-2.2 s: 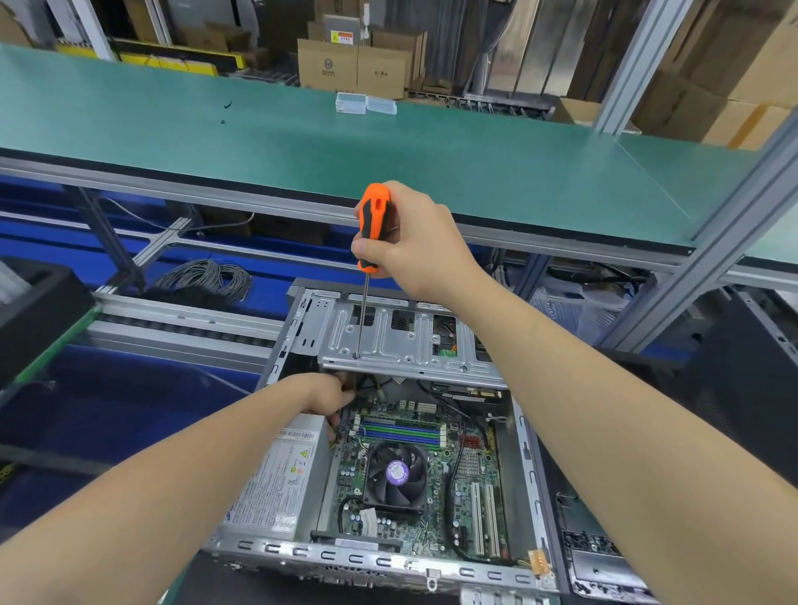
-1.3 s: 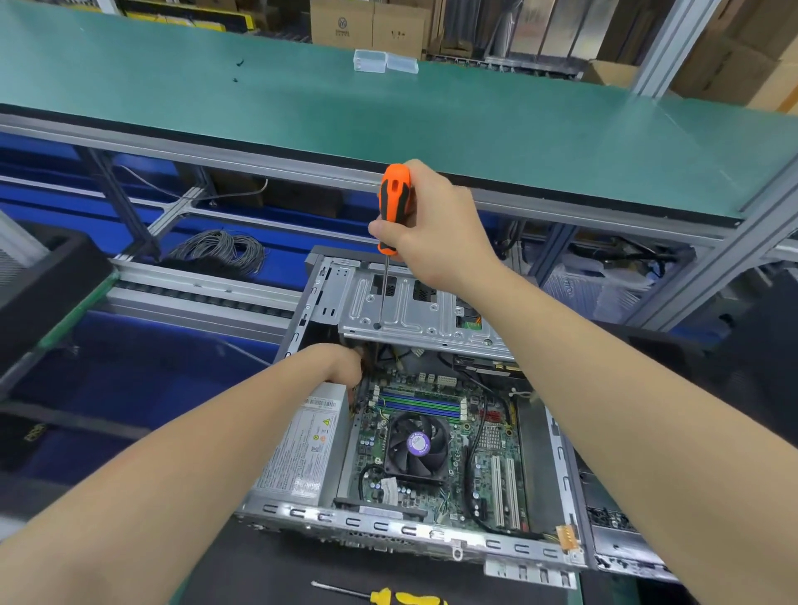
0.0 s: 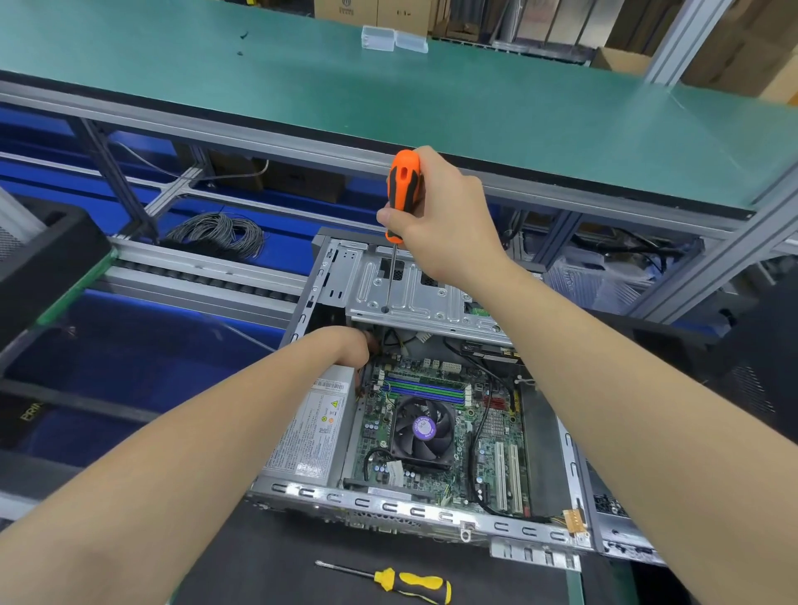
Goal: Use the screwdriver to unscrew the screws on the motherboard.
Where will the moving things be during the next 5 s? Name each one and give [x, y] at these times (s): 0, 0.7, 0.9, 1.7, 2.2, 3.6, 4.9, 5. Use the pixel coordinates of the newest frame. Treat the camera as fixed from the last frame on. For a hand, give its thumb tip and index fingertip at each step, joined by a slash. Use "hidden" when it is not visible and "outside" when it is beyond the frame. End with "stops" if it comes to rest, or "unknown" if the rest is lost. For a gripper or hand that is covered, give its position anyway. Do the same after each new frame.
orange and black screwdriver: [395, 234] [394, 236] [395, 235] [389, 235] [395, 239] [393, 241] [418, 210] [420, 210]
left hand: [351, 362]/[361, 350] [354, 360]/[365, 347] [355, 358]/[365, 341] [381, 342]/[387, 357] [379, 248]/[399, 239] [362, 328]/[365, 344] [378, 351]/[355, 350] [379, 354]/[362, 375]
right hand: [383, 208]/[404, 192] [379, 212]/[394, 190] [379, 210]/[399, 191] [359, 179]/[405, 185] [422, 195]/[393, 227] [377, 223]/[375, 216] [406, 191]/[421, 212] [406, 193]/[421, 212]

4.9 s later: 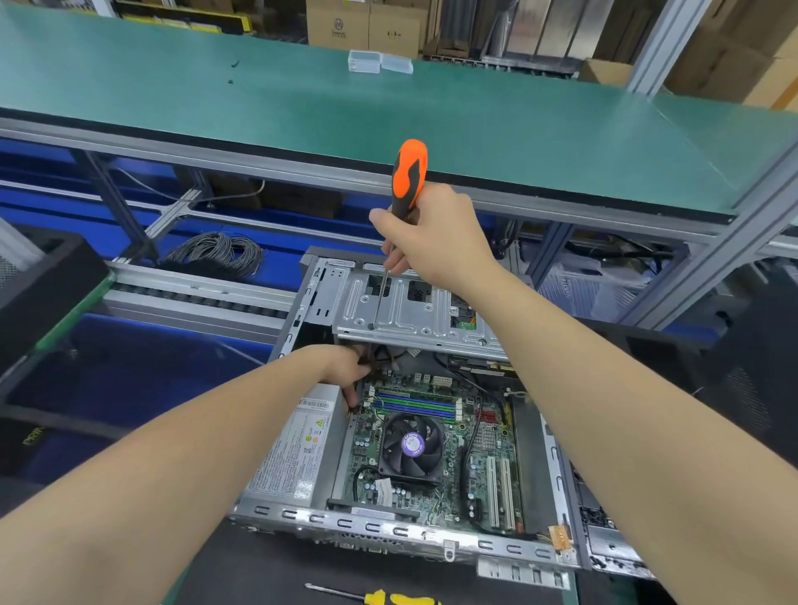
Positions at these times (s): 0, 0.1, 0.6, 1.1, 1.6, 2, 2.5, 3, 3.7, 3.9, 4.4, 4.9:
orange and black screwdriver: [395, 228] [397, 228] [420, 220] [416, 235] [370, 296] [370, 322] [369, 322] [366, 320] [368, 318] [368, 318] [360, 315] [356, 298]
left hand: [368, 366]/[347, 365] [369, 369]/[353, 391] [370, 367]/[363, 389] [338, 332]/[353, 332] [361, 347]/[366, 350] [368, 352]/[370, 358] [367, 347]/[368, 357] [367, 346]/[359, 360] [368, 345]/[364, 355] [366, 345]/[368, 353] [359, 333]/[366, 353] [347, 279]/[363, 290]
right hand: [382, 211]/[398, 230] [382, 213]/[399, 230] [402, 199]/[420, 222] [404, 200]/[426, 244] [354, 269]/[378, 297] [349, 298]/[375, 323] [348, 298]/[375, 326] [347, 300]/[367, 321] [349, 299]/[357, 317] [345, 299]/[364, 320] [327, 294]/[357, 312] [348, 229]/[351, 230]

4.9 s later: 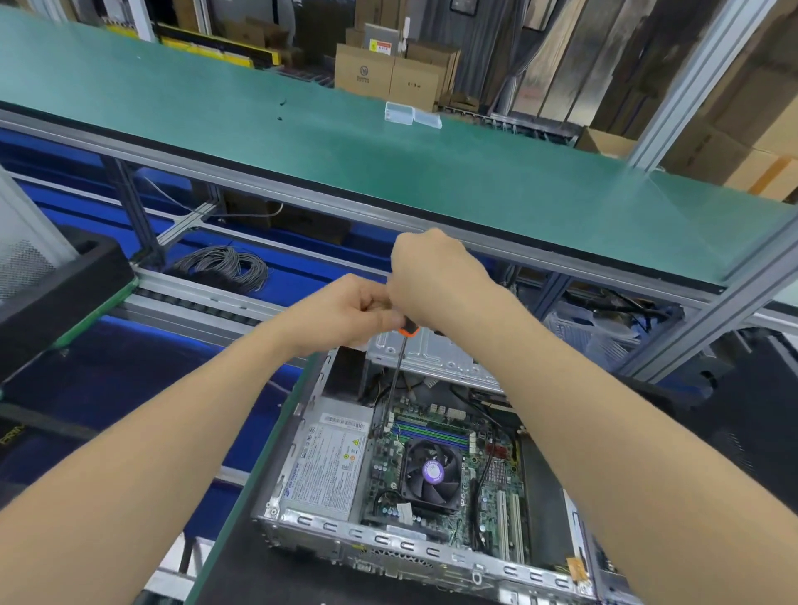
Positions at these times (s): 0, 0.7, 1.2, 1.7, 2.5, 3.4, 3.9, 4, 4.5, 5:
orange and black screwdriver: [408, 329] [409, 325] [416, 329] [426, 333] [428, 340] [425, 351] [414, 341] [419, 339] [414, 341] [416, 352]
left hand: [403, 313]/[413, 323] [419, 324]/[427, 333] [424, 336]/[404, 336] [422, 345]/[442, 345] [445, 339]/[434, 343] [428, 352]/[410, 356] [428, 346]/[440, 343] [429, 342]/[444, 344] [435, 352]/[416, 361] [409, 366]/[420, 366]
right hand: [405, 268]/[412, 271] [388, 290]/[413, 294] [423, 280]/[423, 278] [420, 316]/[432, 319] [434, 305]/[443, 304] [430, 294]/[433, 283] [398, 314]/[423, 321] [399, 311]/[423, 322] [387, 288]/[442, 296] [437, 328]/[423, 345]

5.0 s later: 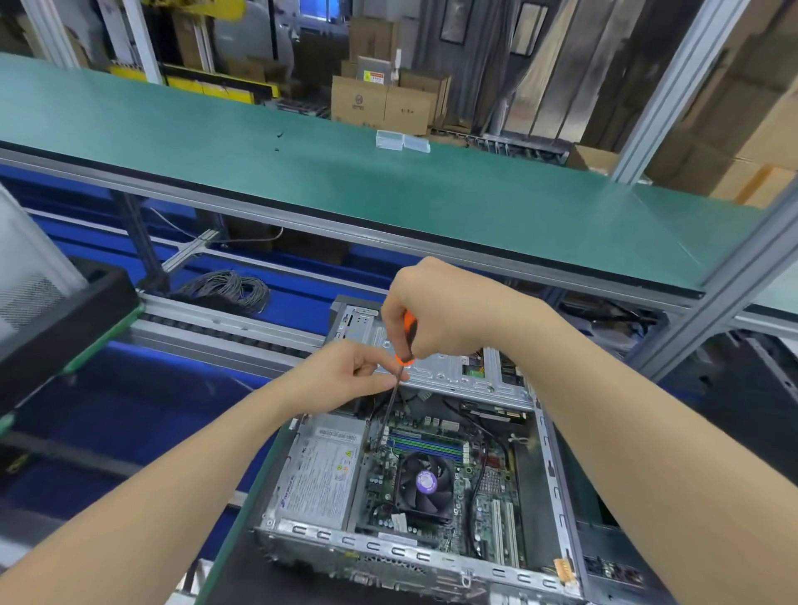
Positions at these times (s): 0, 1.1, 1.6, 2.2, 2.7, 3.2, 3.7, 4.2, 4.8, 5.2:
orange and black screwdriver: [401, 362] [401, 354] [398, 358] [395, 358] [394, 354] [392, 349] [400, 346] stops
left hand: [397, 375]/[407, 376] [404, 371]/[406, 371] [410, 373]/[411, 376] [408, 374]/[404, 372] [402, 360]/[359, 360] [417, 349]/[399, 345] [414, 340]/[401, 352] [418, 346]/[375, 353] [411, 348]/[388, 358] [408, 352]/[393, 362]
right hand: [419, 338]/[405, 353] [398, 329]/[393, 327] [384, 336]/[381, 334] [396, 319]/[402, 320] [387, 337]/[389, 336] [393, 302]/[402, 299] [428, 321]/[413, 343] [362, 289]/[400, 288] [390, 327]/[391, 322] [412, 337]/[396, 341]

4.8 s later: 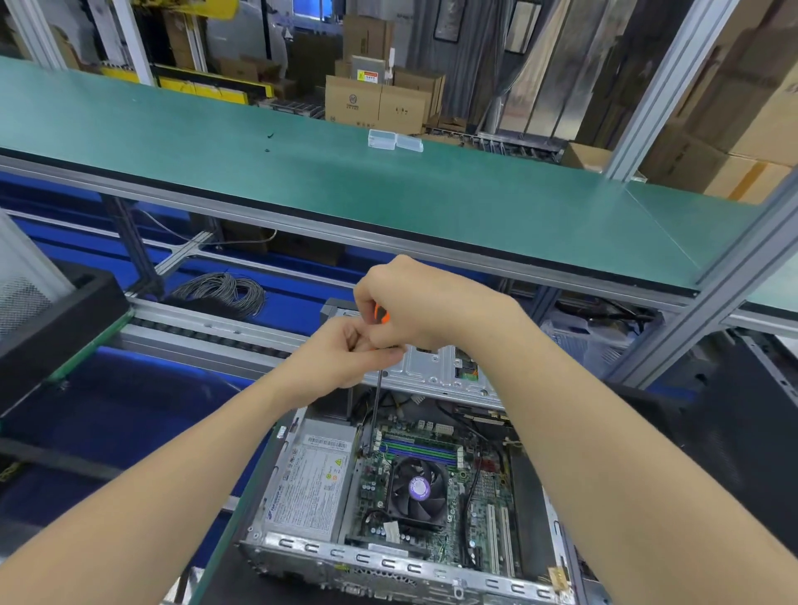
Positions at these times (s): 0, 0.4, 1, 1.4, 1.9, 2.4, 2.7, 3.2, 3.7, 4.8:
orange and black screwdriver: [382, 349] [387, 349] [383, 349] [387, 340] [433, 295] [466, 275] [465, 295] [391, 351] [378, 366] [376, 378]
left hand: [400, 353]/[377, 363] [397, 357]/[383, 367] [394, 371]/[390, 366] [384, 396]/[381, 389] [380, 421]/[383, 404] [381, 419]/[378, 413] [369, 371]/[366, 391] [386, 384]/[389, 398] [384, 400]/[364, 414] [385, 410]/[378, 421]
right hand: [378, 332]/[379, 327] [401, 342]/[384, 346] [378, 337]/[371, 308] [374, 318]/[395, 327] [427, 274]/[440, 288] [468, 249]/[474, 267] [464, 275]/[474, 288] [382, 328]/[397, 340] [367, 345]/[381, 352] [363, 359]/[375, 365]

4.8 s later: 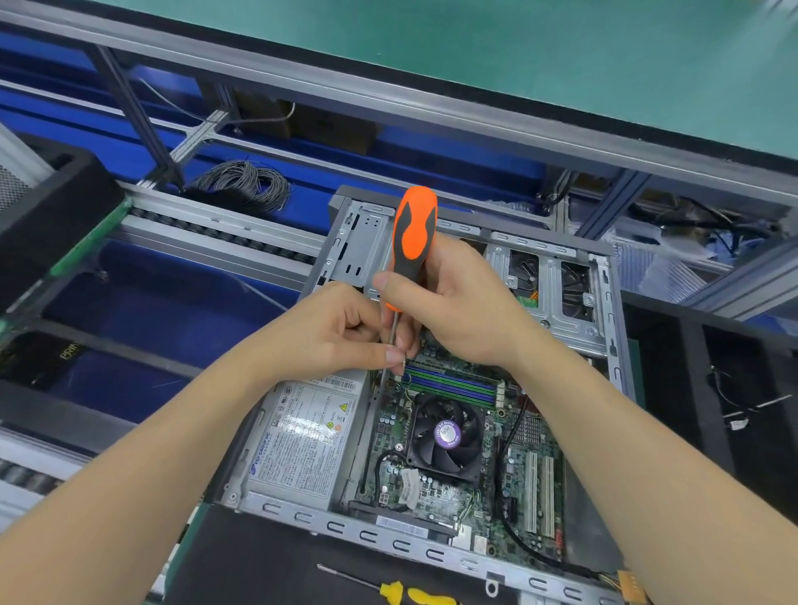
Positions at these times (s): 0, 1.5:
orange and black screwdriver: [397, 306] [354, 418]
left hand: [407, 350]/[397, 361] [361, 435]/[313, 444]
right hand: [378, 278]/[395, 287] [332, 325]/[350, 341]

